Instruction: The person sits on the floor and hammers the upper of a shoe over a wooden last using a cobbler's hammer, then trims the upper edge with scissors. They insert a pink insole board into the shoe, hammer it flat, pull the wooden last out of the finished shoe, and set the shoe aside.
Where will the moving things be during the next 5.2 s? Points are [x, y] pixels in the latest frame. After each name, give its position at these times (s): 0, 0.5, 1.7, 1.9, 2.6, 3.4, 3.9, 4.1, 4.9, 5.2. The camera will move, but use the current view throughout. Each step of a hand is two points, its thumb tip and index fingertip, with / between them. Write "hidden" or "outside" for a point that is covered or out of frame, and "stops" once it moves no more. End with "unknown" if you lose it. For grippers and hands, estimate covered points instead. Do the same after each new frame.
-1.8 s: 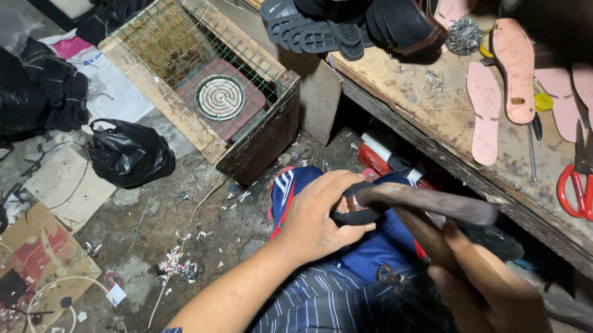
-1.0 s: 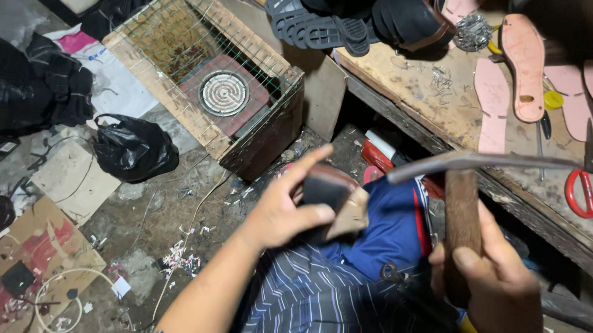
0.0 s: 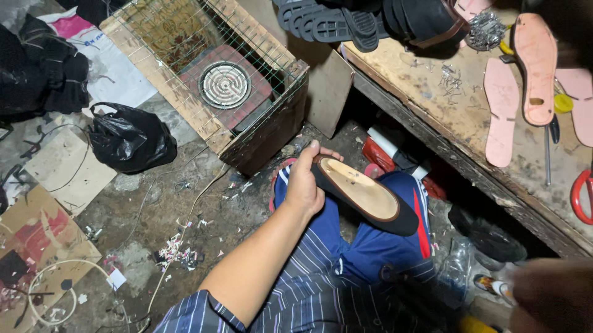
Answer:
black shoe on wooden last: [365, 196] [363, 203] [362, 197] [362, 189] [365, 187] [372, 195] [372, 200] [369, 203] [380, 199] [372, 183]
cobbler's hammer: [414, 216] [433, 221] [437, 220] [431, 230] [438, 225] [452, 240] [444, 223] [441, 223] [451, 238] [496, 234]
left hand: [314, 143]/[332, 154] [328, 159]/[331, 168] [353, 198]/[335, 184] [357, 185]/[340, 171] [360, 189]/[341, 175] [364, 199]/[344, 183] [361, 211]/[348, 188] [359, 217]/[348, 193] [366, 210]/[384, 188] [350, 200]/[370, 160]
right hand: [518, 249]/[535, 231] [419, 242]/[422, 223] [435, 242]/[444, 211] [430, 250]/[443, 220] [444, 251]/[454, 224] [451, 258]/[458, 238] [453, 247]/[466, 219] [446, 242]/[456, 214] [457, 264]/[471, 238] [485, 257]/[500, 228]

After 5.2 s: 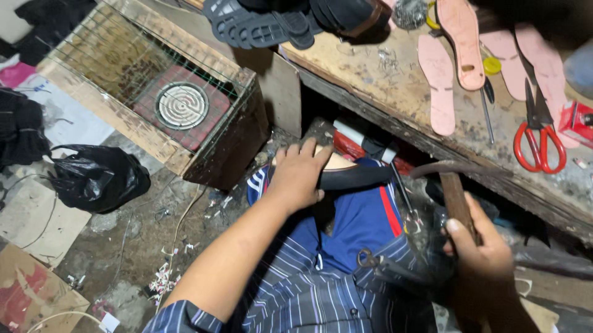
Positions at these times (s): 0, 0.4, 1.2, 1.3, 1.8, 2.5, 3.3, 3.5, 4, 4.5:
black shoe on wooden last: [335, 174] [338, 184] [338, 187] [341, 185] [330, 182] [322, 186] [348, 190] [342, 188] [343, 190] [338, 200]
cobbler's hammer: [457, 202] [406, 196] [432, 198] [442, 197] [457, 189] [421, 199] [432, 202] [421, 201] [429, 196] [445, 196]
left hand: [318, 195]/[330, 152] [332, 208]/[338, 165] [328, 208]/[335, 164] [337, 208]/[344, 161] [338, 200]/[338, 167] [329, 208]/[331, 162] [353, 227]/[341, 176] [341, 221]/[338, 171] [340, 222]/[337, 178] [343, 213]/[338, 187]
right hand: [450, 225]/[459, 195] [405, 223]/[417, 195] [434, 225]/[441, 198] [436, 221]/[440, 197] [449, 226]/[457, 181] [426, 232]/[428, 192] [425, 237]/[438, 205] [419, 235]/[433, 203] [431, 227]/[436, 202] [434, 236]/[452, 203]

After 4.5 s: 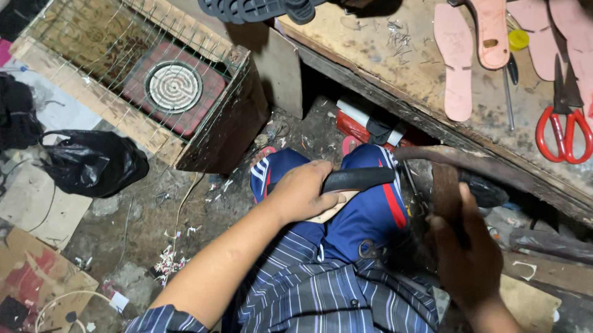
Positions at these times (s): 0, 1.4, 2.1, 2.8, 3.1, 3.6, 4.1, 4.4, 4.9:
black shoe on wooden last: [337, 188] [329, 190] [311, 181] [320, 183] [337, 189] [336, 181] [335, 182] [337, 187] [332, 179]
cobbler's hammer: [447, 194] [404, 192] [533, 117] [535, 134] [529, 117] [487, 152] [396, 191] [384, 171] [399, 216]
left hand: [342, 201]/[337, 174] [325, 209]/[318, 181] [293, 201]/[319, 165] [306, 190]/[319, 161] [340, 181]/[342, 175] [329, 202]/[327, 161] [326, 203]/[325, 166] [331, 207]/[325, 172] [326, 187]/[319, 177]
right hand: [434, 224]/[453, 191] [414, 214]/[428, 182] [531, 140]/[556, 113] [355, 252]/[350, 208] [498, 138]/[530, 123] [484, 169]/[491, 160] [399, 208]/[403, 182] [392, 190]/[389, 162] [398, 228]/[390, 203]

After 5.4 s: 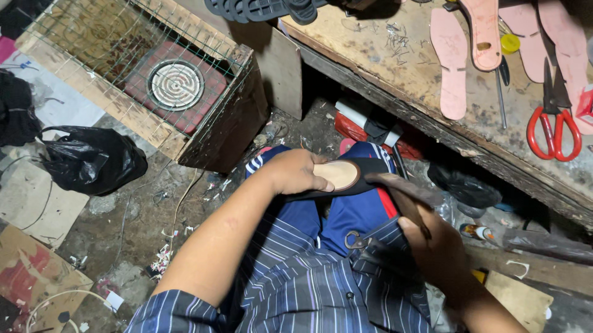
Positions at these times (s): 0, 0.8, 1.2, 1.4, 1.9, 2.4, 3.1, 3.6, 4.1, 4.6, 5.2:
black shoe on wooden last: [335, 179] [339, 183] [339, 186] [339, 187] [333, 178] [341, 182] [305, 138] [265, 164] [278, 172] [275, 176] [252, 160]
cobbler's hammer: [407, 205] [413, 173] [396, 164] [396, 185] [392, 214] [528, 141] [550, 119] stops
grey-handled pincers: [376, 249] [376, 249] [376, 249] [376, 249] [376, 249] [376, 249] [374, 248] [313, 214] [297, 227] [300, 234] [293, 206]
left hand: [327, 191]/[327, 164] [333, 200]/[330, 162] [333, 205]/[328, 165] [333, 205]/[330, 168] [330, 190]/[328, 170] [330, 199]/[328, 163] [309, 133]/[305, 111] [242, 143]/[262, 113] [260, 164]/[291, 144] [284, 184]/[291, 153] [227, 130]/[242, 124]
right hand: [405, 218]/[407, 199] [415, 194]/[424, 162] [402, 190]/[406, 160] [400, 205]/[405, 176] [391, 231]/[390, 201] [518, 168]/[546, 141] [376, 259]/[382, 243] [325, 231]/[317, 214] [314, 222]/[294, 222] [313, 218]/[292, 227] [299, 209]/[295, 213]

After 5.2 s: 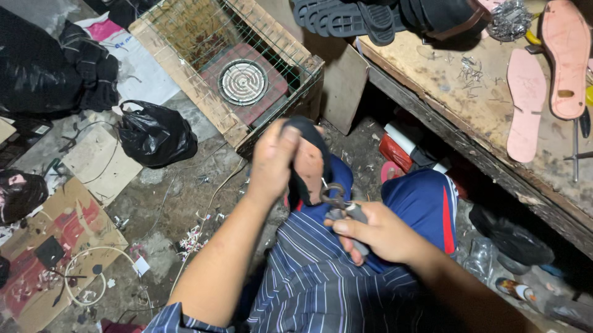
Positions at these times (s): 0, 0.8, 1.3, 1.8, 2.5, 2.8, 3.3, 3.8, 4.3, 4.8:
black shoe on wooden last: [308, 165] [318, 170] [310, 215] [300, 216] [299, 217] [300, 217] [300, 219] [314, 216] [321, 207] [321, 207]
grey-handled pincers: [346, 215] [485, 111] stops
peach insole board with heel hole: [567, 58] [567, 58] [567, 58] [567, 58] [591, 49] [512, 91] [505, 90] stops
black strap with brown edging: hidden hidden hidden hidden hidden [587, 55] [577, 55] outside [354, 150] [384, 191]
left hand: [293, 132]/[305, 129] [313, 158]/[314, 137] [311, 159]/[316, 157] [302, 162]/[304, 164] [304, 166]/[305, 168] [303, 168]/[304, 169] [304, 172]/[304, 171] [316, 164]/[305, 143] [356, 185]/[369, 185] [324, 220]/[323, 222]
right hand: [340, 221]/[334, 223] [381, 173]/[376, 160] [331, 276]/[316, 233] [363, 240]/[357, 224] [541, 103]/[546, 97] [506, 128]/[515, 121] [558, 69]/[568, 68] outside [399, 225]/[390, 212] [412, 176]/[405, 171]

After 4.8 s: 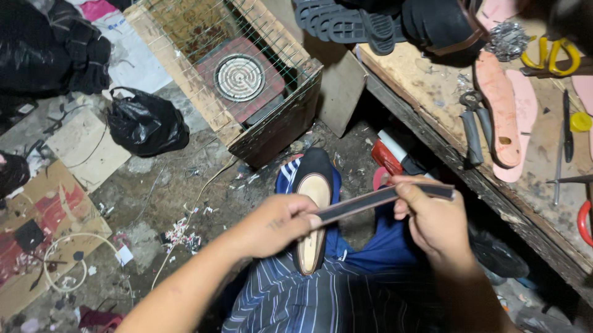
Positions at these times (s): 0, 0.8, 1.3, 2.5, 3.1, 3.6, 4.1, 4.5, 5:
black shoe on wooden last: [312, 209] [317, 215] [327, 214] [362, 209] [362, 212] [357, 211] [359, 215] [350, 207] [352, 205]
black strap with brown edging: [375, 199] [315, 203] [327, 217] [353, 216] hidden hidden hidden [360, 222] [362, 214]
left hand: [314, 223]/[313, 225] [290, 211]/[286, 213] [301, 212]/[305, 210] [329, 212]/[336, 188] [354, 233]/[359, 183] [351, 231]/[351, 195] [350, 235]/[352, 198] [351, 229]/[319, 179] [345, 216]/[353, 193]
right hand: [404, 185]/[397, 179] [339, 217]/[329, 216] [352, 221]/[339, 222] [387, 217]/[373, 204] [377, 207]/[377, 195] [371, 212]/[366, 199] [361, 238]/[365, 198] [351, 233]/[364, 191] [378, 238]/[390, 194]

